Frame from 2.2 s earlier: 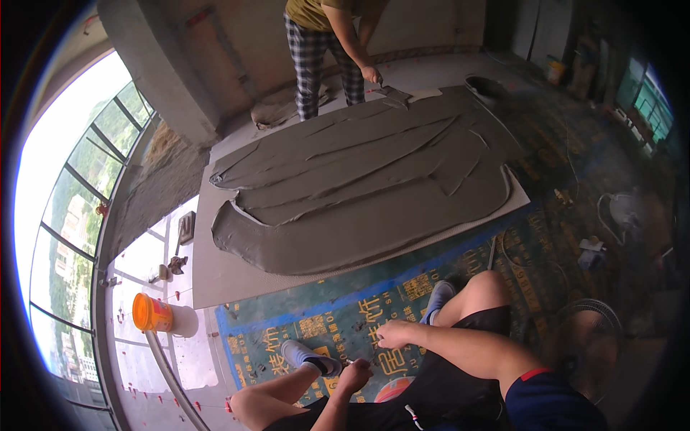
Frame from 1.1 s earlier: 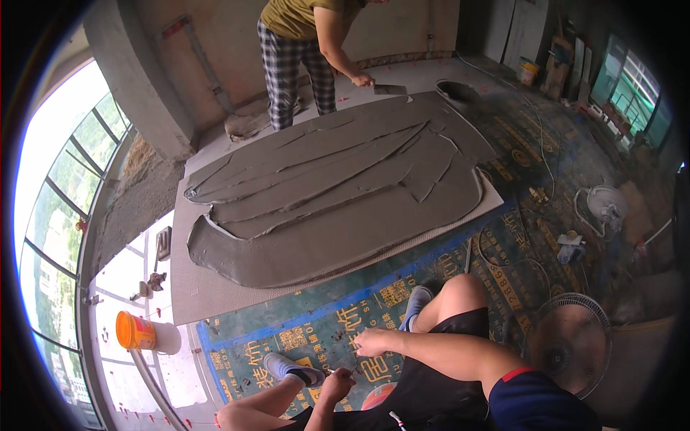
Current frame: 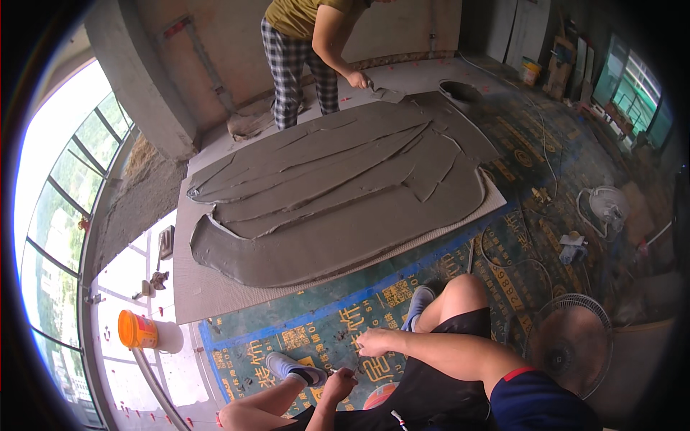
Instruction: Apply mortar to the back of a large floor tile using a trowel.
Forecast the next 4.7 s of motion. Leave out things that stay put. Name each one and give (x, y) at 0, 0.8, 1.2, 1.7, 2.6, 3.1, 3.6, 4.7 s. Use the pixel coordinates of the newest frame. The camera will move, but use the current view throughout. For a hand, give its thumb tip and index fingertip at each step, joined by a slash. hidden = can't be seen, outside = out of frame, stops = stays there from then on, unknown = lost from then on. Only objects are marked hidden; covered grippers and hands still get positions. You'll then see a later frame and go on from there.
white cigarette: (334, 371) (334, 370) (335, 370) (335, 370) (340, 368) (342, 366) (350, 356) (335, 354)

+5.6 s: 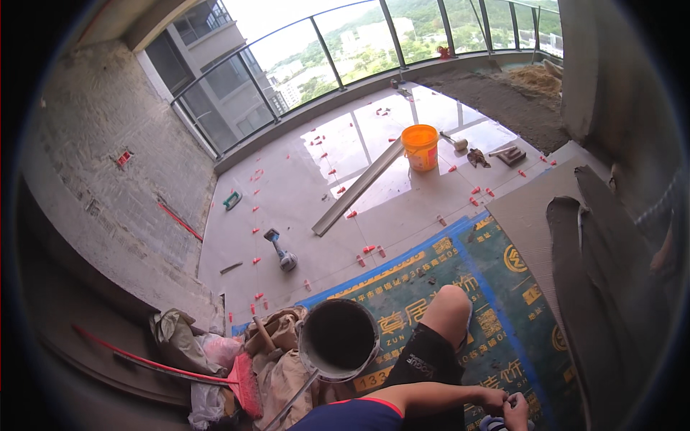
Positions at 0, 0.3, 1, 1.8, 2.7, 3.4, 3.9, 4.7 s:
white cigarette: hidden hidden (509, 398) (505, 398) (495, 406) hidden hidden hidden
left hand: (502, 412)/(504, 410) (497, 410)/(522, 389) (494, 370)/(496, 367) (489, 366)/(488, 363) (485, 358)/(486, 357) (490, 359)/(490, 358) stops
right hand: (506, 400)/(510, 399) (509, 401)/(515, 398) (513, 403)/(521, 390) (508, 403)/(513, 393) outside/(483, 423) outside outside outside

